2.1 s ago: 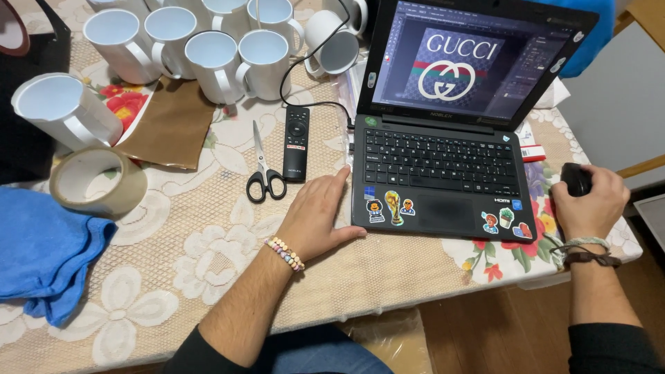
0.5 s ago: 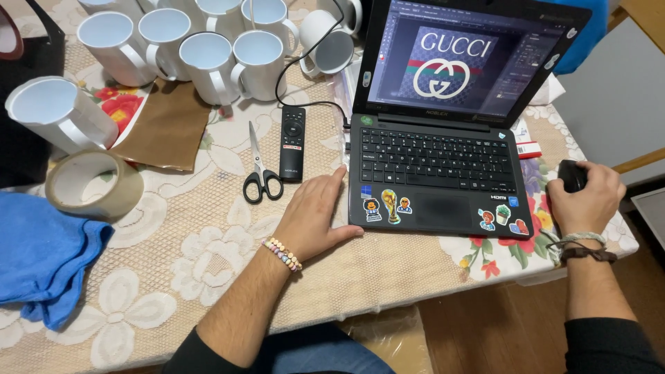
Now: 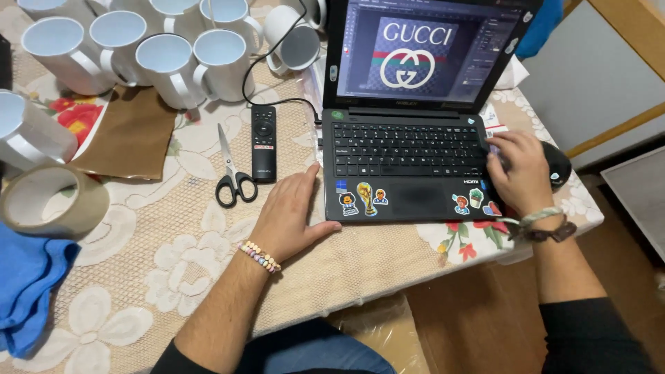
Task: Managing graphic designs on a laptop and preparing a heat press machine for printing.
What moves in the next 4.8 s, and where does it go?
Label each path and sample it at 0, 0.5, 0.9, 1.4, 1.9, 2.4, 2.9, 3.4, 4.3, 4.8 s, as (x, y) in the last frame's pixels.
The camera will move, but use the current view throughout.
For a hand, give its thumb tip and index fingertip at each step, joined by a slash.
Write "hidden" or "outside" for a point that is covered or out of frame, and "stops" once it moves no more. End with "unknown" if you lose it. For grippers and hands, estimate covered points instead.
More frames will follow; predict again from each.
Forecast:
black computer mouse: (556, 167) (556, 167) (540, 157) (539, 157) (536, 153) stops
right hand: (494, 153)/(491, 139) (477, 144)/(475, 131) (535, 152)/(545, 144) (529, 162)/(548, 146) (527, 157)/(541, 143) stops

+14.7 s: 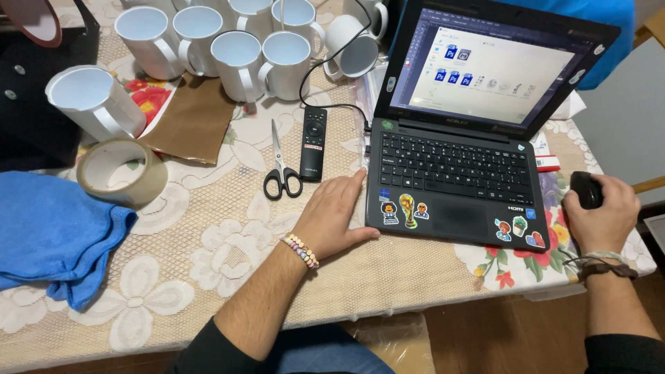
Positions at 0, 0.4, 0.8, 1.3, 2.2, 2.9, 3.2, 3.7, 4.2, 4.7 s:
right hand: (573, 193)/(591, 177) (572, 193)/(589, 178) (572, 192)/(587, 177) (575, 193)/(590, 180) (579, 195)/(599, 183) (579, 195)/(599, 183) (579, 194)/(604, 183) (573, 193)/(595, 177) stops

